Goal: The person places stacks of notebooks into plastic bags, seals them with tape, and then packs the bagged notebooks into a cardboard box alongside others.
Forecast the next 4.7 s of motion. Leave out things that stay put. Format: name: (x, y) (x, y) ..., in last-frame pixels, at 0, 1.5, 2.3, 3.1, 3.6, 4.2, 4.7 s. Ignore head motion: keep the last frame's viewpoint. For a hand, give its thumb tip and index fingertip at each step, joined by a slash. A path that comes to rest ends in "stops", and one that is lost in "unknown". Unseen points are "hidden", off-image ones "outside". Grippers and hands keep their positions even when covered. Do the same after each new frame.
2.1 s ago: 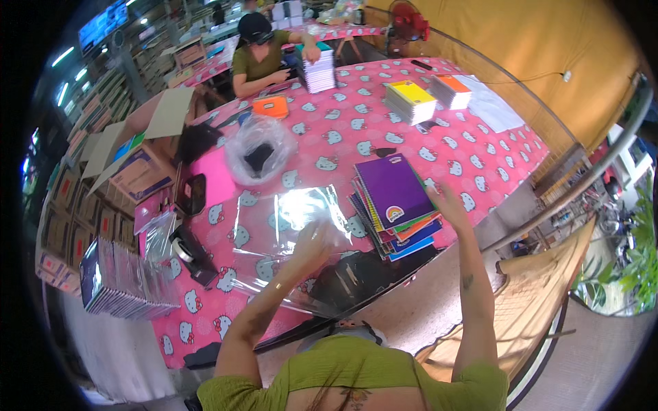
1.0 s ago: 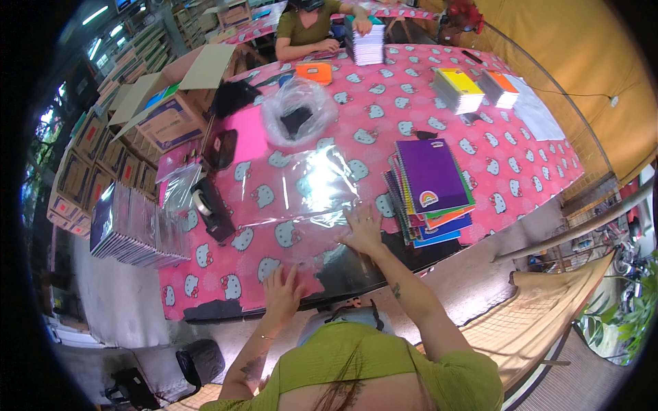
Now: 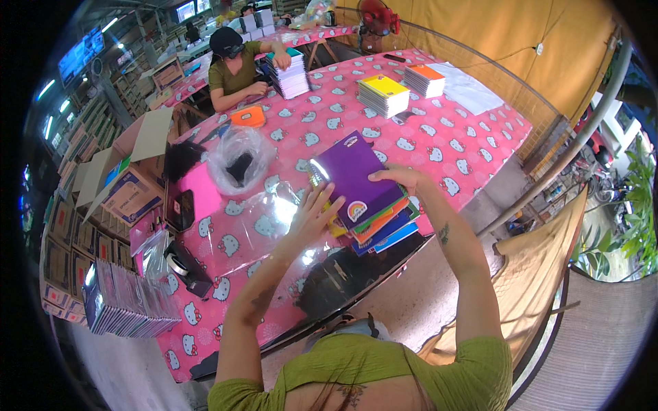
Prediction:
stack of spiral notebooks with purple and blue covers: (360, 185) (280, 276) (269, 267) (267, 254) stops
clear plastic wrapping sheet: (255, 234) (255, 234) (255, 234) (255, 234) (258, 261) (245, 252) (255, 244)
left hand: (332, 224)/(343, 202) (278, 300)/(244, 267) (263, 276)/(242, 269) (243, 255)/(246, 262) (266, 325)/(262, 317) (230, 278)/(228, 274) (239, 267)/(242, 268)
right hand: (369, 178)/(362, 177) (299, 289)/(292, 246) (298, 261)/(298, 232) (293, 244)/(302, 237) (323, 295)/(322, 290) (308, 251)/(307, 240) (305, 236)/(306, 239)

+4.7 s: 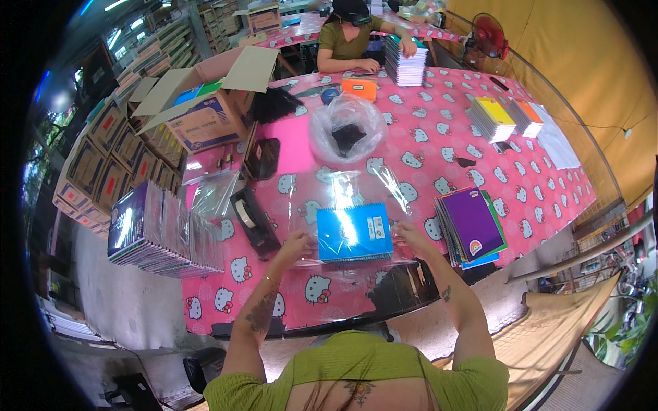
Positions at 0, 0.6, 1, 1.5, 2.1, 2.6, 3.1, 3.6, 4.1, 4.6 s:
clear plastic wrapping sheet: (350, 221) (351, 213) (350, 203) (352, 205) (354, 229) (359, 230) (349, 230) (343, 235) (358, 233) (364, 230)
left hand: (312, 235)/(313, 238) (301, 232)/(300, 232) (343, 187)/(341, 181) (353, 190)/(347, 182) (357, 238)/(356, 230) (353, 239)/(355, 227) (357, 244)/(355, 228) (254, 234)/(257, 235) (319, 240)/(316, 242) (353, 247)/(338, 243)
right hand: (393, 228)/(391, 231) (354, 265)/(356, 246) (343, 278)/(339, 254) (346, 275)/(341, 252) (343, 273)/(344, 249) (405, 205)/(410, 190) (369, 256)/(365, 231) (368, 261)/(364, 234) (366, 263)/(363, 238) (360, 257)/(358, 232)

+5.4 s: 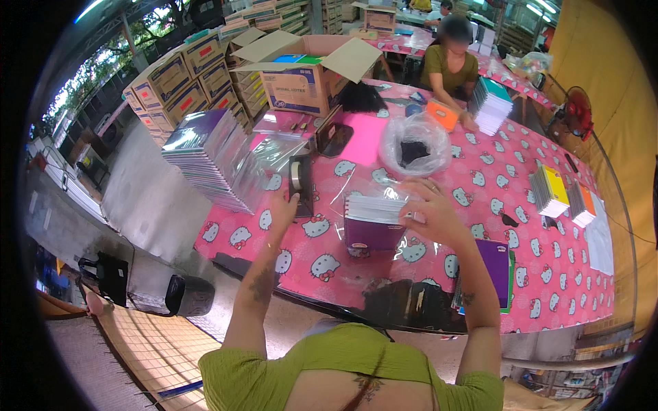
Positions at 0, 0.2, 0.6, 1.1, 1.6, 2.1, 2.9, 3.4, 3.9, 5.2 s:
stack of spiral notebooks with purple and blue covers: (374, 223) (366, 223) (361, 226) (373, 222) (373, 224) (374, 223) (374, 224) (371, 223) (370, 223) (376, 231)
clear plastic wrapping sheet: (374, 216) (366, 214) (361, 217) (374, 211) (374, 213) (375, 214) (374, 218) (371, 218) (371, 218) (377, 218)
left hand: (294, 197)/(293, 193) (289, 196)/(291, 197) (312, 199)/(314, 191) (355, 194)/(361, 189) (379, 194)/(369, 179) (362, 228)/(368, 197) (351, 199)/(348, 182) (292, 211)/(294, 210) (373, 203)/(367, 197) (342, 201)/(342, 186)
right hand: (403, 214)/(401, 203) (378, 207)/(380, 193) (342, 208)/(347, 189) (400, 228)/(412, 202) (393, 197)/(396, 184) (386, 228)/(389, 193) (386, 205)/(386, 195) (386, 206)/(379, 189) (387, 207)/(389, 177) (414, 210)/(417, 197)

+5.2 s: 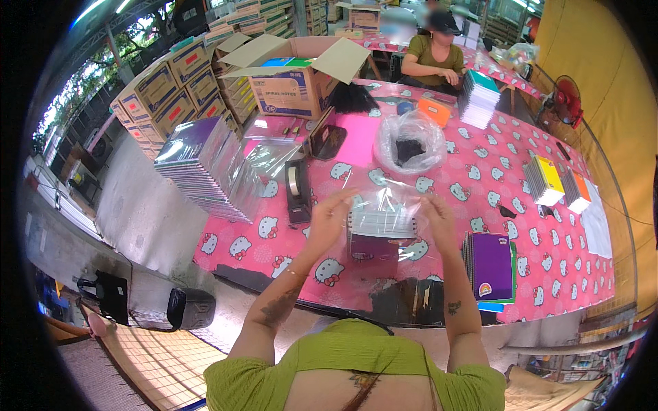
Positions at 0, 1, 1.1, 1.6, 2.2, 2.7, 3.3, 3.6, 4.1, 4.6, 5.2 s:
clear plastic wrapping sheet: (380, 220) (366, 225) (366, 225) (374, 227) (375, 222) (374, 225) (374, 226) (377, 227) (372, 229) stops
left hand: (345, 205)/(344, 190) (345, 204)/(354, 189) (344, 203)/(355, 189) (384, 212)/(384, 208) (366, 214)/(370, 202) (363, 217)/(367, 200) (368, 231)/(371, 210) (375, 215)/(374, 188) (312, 177)/(306, 175) (280, 221)/(282, 226) (366, 220)/(368, 221)
right hand: (417, 210)/(419, 197) (355, 229)/(358, 212) (359, 230)/(361, 213) (384, 261)/(379, 232) (386, 206)/(387, 186) (387, 252)/(395, 182) (383, 236)/(385, 221) (388, 224)/(390, 202) (383, 215)/(384, 200) (386, 216)/(386, 200) (383, 220)/(387, 194)

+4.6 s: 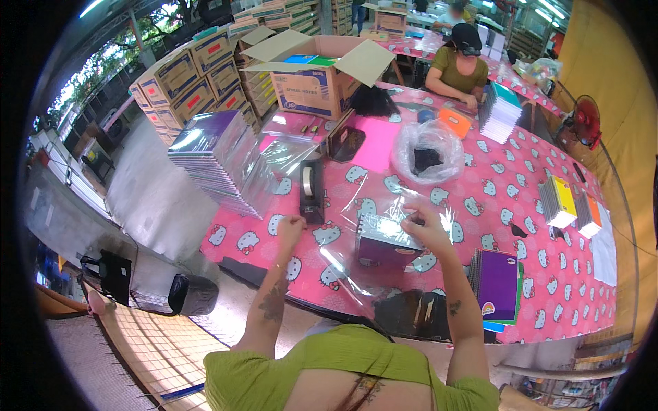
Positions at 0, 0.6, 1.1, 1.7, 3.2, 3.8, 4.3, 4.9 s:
stack of spiral notebooks with purple and blue covers: (389, 241) (385, 241) (403, 241) (199, 121) (203, 117) stops
stack of spiral notebooks with purple and blue covers: (496, 288) (496, 288) (496, 288) (496, 288) (417, 274) (392, 259) (394, 259) (400, 262)
clear plastic wrapping sheet: (389, 236) (386, 237) (403, 241) (199, 121) (203, 117) stops
left hand: (296, 217)/(297, 223) (382, 226)/(383, 227) (374, 260)/(371, 228) (185, 126)/(174, 143) (387, 275)/(405, 258) (374, 269)/(373, 226) (379, 268)/(379, 234) (391, 273)/(400, 238)
right hand: (403, 226)/(405, 209) (400, 229)/(406, 203) (441, 254)/(433, 240) (523, 272)/(533, 266) (450, 250)/(434, 242) (396, 277)/(430, 247) (394, 270)/(423, 245) (396, 275)/(418, 248)

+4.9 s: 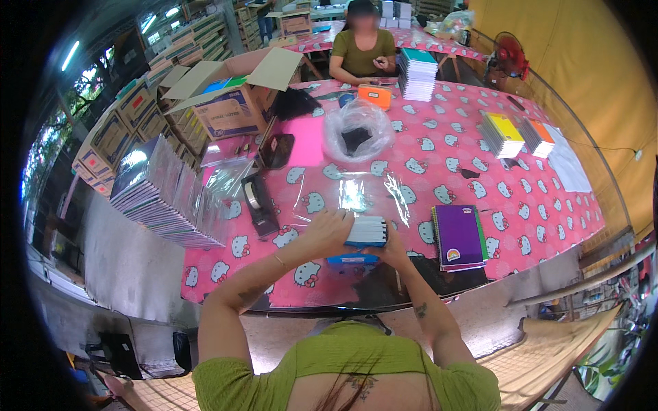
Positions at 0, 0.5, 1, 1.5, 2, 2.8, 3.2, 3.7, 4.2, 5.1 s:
clear plastic wrapping sheet: (350, 209) (350, 209) (350, 209) (350, 209) (344, 232) (341, 231) (332, 222) (343, 214) (340, 207) (340, 200)
left hand: (354, 251)/(351, 216) (338, 226)/(337, 225) (343, 220)/(329, 224) (317, 219)/(318, 225) (310, 289)/(314, 281) (314, 284)/(314, 277) (289, 256)/(289, 252) (315, 220)/(318, 224) (300, 207)/(300, 205) (356, 183)/(356, 178)
right hand: (361, 252)/(372, 220) (380, 235)/(377, 236) (380, 227)/(388, 229) (385, 227)/(386, 230) (380, 284)/(379, 279) (380, 286)/(383, 281) (395, 262)/(395, 256) (394, 226)/(390, 230) (337, 262)/(340, 239) (334, 264)/(336, 239)

